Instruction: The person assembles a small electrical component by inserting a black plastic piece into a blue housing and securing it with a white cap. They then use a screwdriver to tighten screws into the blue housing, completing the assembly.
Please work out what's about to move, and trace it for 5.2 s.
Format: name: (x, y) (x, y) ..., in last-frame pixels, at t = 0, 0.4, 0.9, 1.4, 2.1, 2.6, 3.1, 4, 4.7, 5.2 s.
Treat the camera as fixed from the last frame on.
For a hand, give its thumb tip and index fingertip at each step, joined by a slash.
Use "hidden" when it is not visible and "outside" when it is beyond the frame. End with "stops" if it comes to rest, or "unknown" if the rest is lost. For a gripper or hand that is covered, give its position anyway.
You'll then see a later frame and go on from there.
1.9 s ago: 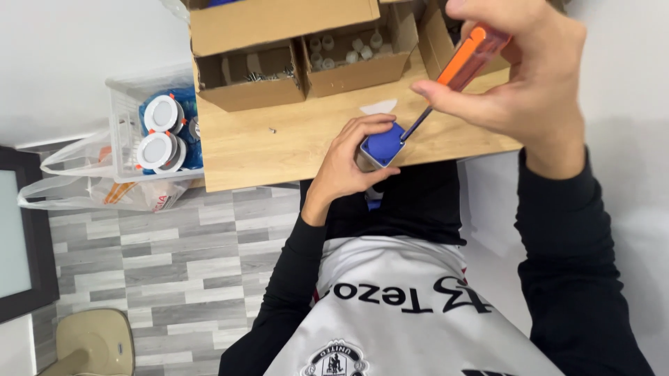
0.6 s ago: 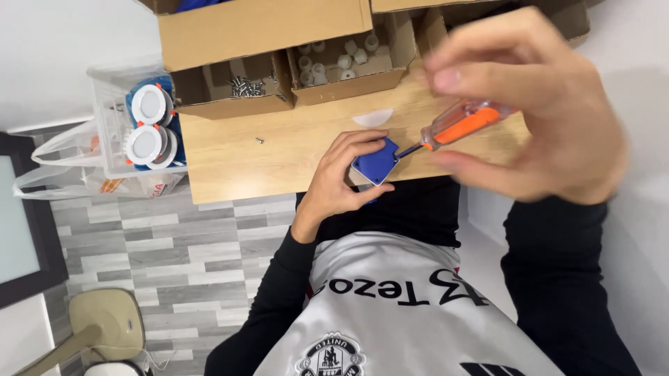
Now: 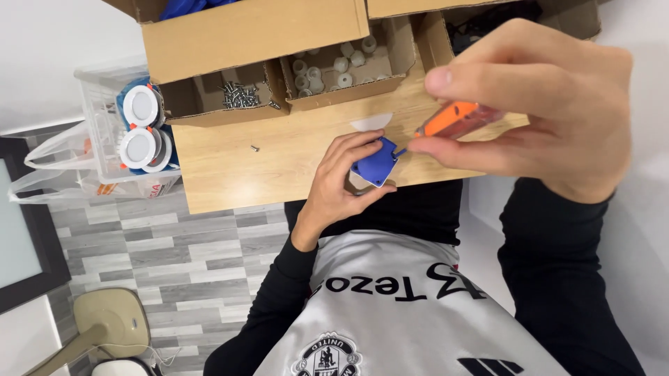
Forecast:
orange-handled screwdriver: (444, 123) (448, 136) (446, 142) (449, 149) (446, 151) (460, 178) (439, 160) (481, 129) (325, 153) (417, 139)
blue and white socket housing: (373, 163) (370, 165) (374, 164) (372, 164) (373, 165) (374, 165) (374, 166) (368, 158) (360, 163) (357, 152)
small metal screw: (395, 157) (393, 157) (390, 158) (388, 154) (387, 154) (389, 157) (383, 155) (385, 144) hidden hidden
small metal screw: (255, 147) (255, 147) (255, 147) (255, 147) (255, 147) (255, 147) (255, 147) (255, 147) (254, 149) (288, 144)
left hand: (397, 190)/(380, 145) (398, 191)/(380, 146) (398, 191)/(382, 145) (396, 190)/(382, 145) (396, 190)/(382, 147) (397, 190)/(383, 147) (397, 192)/(383, 149) (398, 181)/(369, 141) (383, 166)/(358, 136) (310, 181)/(292, 169)
right hand: (405, 140)/(438, 84) (390, 165)/(450, 87) (454, 162)/(455, 102) (380, 178)/(446, 108) (412, 169)/(454, 126) (475, 159)/(435, 165) (422, 180)/(438, 133) (429, 147)/(431, 133) (343, 160)/(346, 144) (445, 142)/(478, 124)

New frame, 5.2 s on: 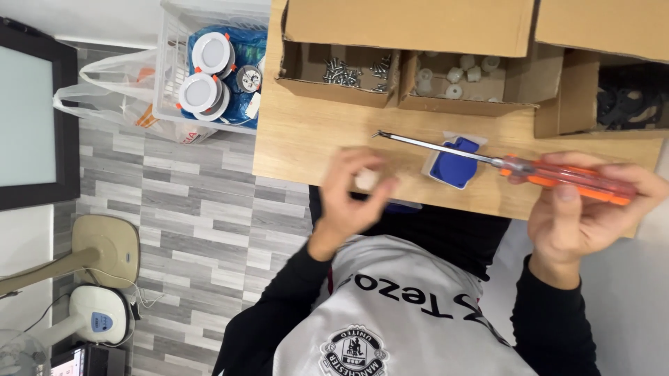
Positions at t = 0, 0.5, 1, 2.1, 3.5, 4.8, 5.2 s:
orange-handled screwdriver: (528, 170) (551, 190) (556, 194) (608, 213) (611, 189) (601, 189) (594, 199)
blue and white socket housing: (453, 164) (453, 164) (453, 164) (453, 164) (449, 180) stops
small metal screw: (376, 135) (395, 149) (391, 158) (431, 192) (477, 188) (486, 188) (484, 188)
left hand: (399, 178)/(385, 161) (396, 154)/(396, 146) (393, 160)/(392, 157) (435, 199)/(431, 181) (456, 199)/(467, 165) stops
right hand: (563, 182)/(608, 175) (592, 205)/(639, 196) (607, 208)/(646, 200) outside/(656, 192) (549, 165)/outside (553, 216)/outside (566, 210)/(657, 172)

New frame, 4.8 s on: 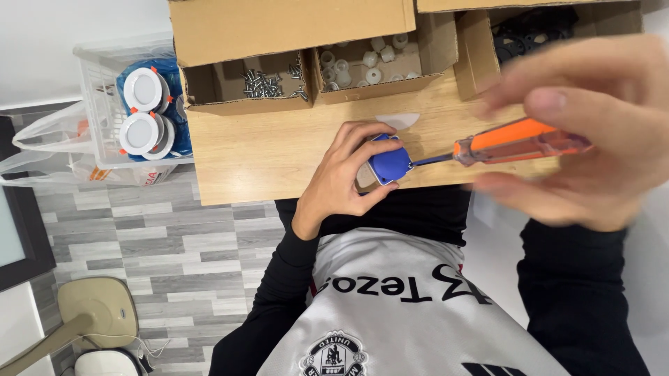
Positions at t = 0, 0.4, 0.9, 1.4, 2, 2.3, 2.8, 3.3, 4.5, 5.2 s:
orange-handled screwdriver: (491, 146) (492, 157) (489, 158) (490, 158) (492, 171) (488, 167) (488, 162) (488, 171) (485, 164) (483, 170)
right hand: (467, 180)/(542, 94) (479, 171)/(527, 120) (469, 181)/(522, 120) (469, 173)/(516, 119) (526, 180)/(514, 154) (480, 193)/(510, 132) (426, 173)/(513, 119) (498, 194)/(510, 142) (449, 160)/(495, 137) (459, 191)/(504, 138)

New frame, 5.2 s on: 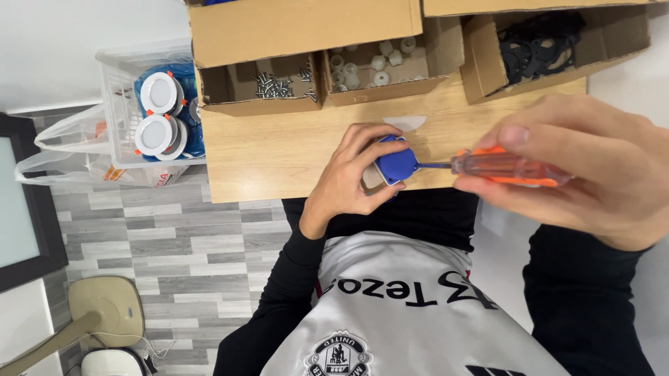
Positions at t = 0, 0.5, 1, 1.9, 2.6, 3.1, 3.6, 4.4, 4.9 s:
orange-handled screwdriver: (486, 165) (563, 173) (438, 94) (432, 76) (523, 147) (513, 149) (509, 154) (565, 152) (542, 147)
blue and white socket housing: (394, 163) (394, 156) (390, 150) (381, 153) (390, 155) (390, 155) (390, 155) (391, 157) (400, 171)
small metal screw: hidden hidden hidden (285, 70) (350, 140) (343, 148) (344, 155) (415, 179) (426, 169)
left hand: (407, 182)/(406, 145) (406, 179)/(404, 140) (405, 179)/(389, 132) (398, 180)/(375, 131) (362, 156)/(354, 131) (350, 152)/(348, 142) (345, 158)/(345, 147) (390, 179)/(406, 147) (412, 190)/(411, 156)
right hand: (463, 187)/(507, 133) (600, 180)/(578, 167) (452, 107)/(452, 72) (463, 76)/(512, 29) (574, 147)/(628, 130) (561, 151)/(610, 131) (551, 155)/(604, 134) (625, 158)/(591, 130) (546, 159)/(550, 135)

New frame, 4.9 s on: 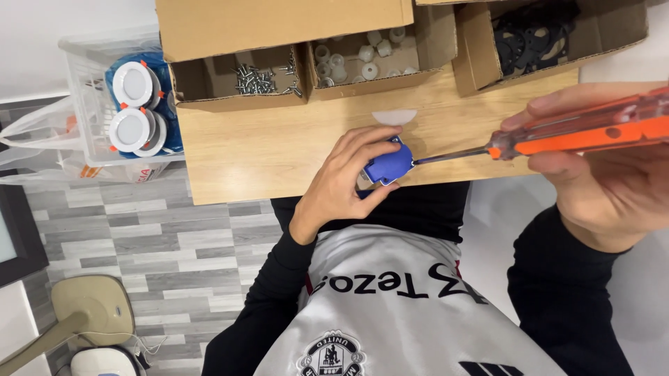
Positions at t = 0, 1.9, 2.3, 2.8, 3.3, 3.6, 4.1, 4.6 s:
orange-handled screwdriver: (533, 139) (511, 157) (506, 170) (505, 173) (498, 180) (497, 175) (500, 173) (493, 173)
right hand: (538, 152)/(542, 126) (525, 192)/(492, 98) (509, 194)/(515, 144) (513, 190)/(475, 173) (550, 173)/(492, 170) (464, 180)/(526, 142) (523, 194)/(520, 153) (476, 187)/(515, 144)

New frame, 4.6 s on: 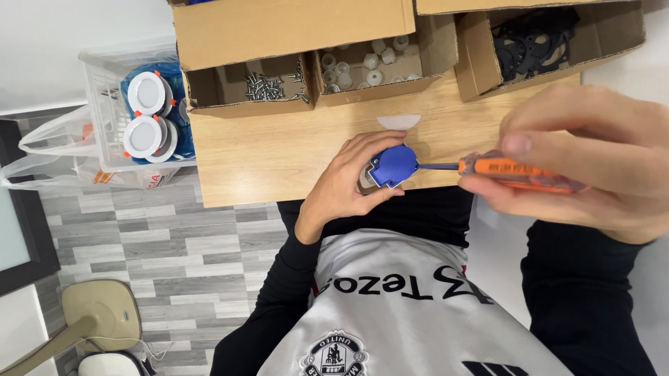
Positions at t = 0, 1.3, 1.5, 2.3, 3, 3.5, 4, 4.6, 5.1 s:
orange-handled screwdriver: (493, 169) (490, 175) (490, 173) (490, 168) hidden hidden (430, 81) (340, 74) (496, 150)
blue and white socket housing: (393, 167) (391, 169) (391, 169) (393, 170) (382, 164) (387, 160) (387, 161) (364, 157) (372, 165)
left hand: (407, 194)/(403, 142) (407, 195)/(402, 142) (406, 194)/(402, 142) (408, 196)/(403, 144) (397, 193)/(392, 135) (402, 187)/(393, 133) (404, 190)/(388, 135) (388, 192)/(365, 129) (306, 158)/(303, 127)
right hand: (478, 185)/(513, 140) (456, 206)/(508, 142) (531, 183)/(494, 142) (433, 171)/(519, 135) unknown

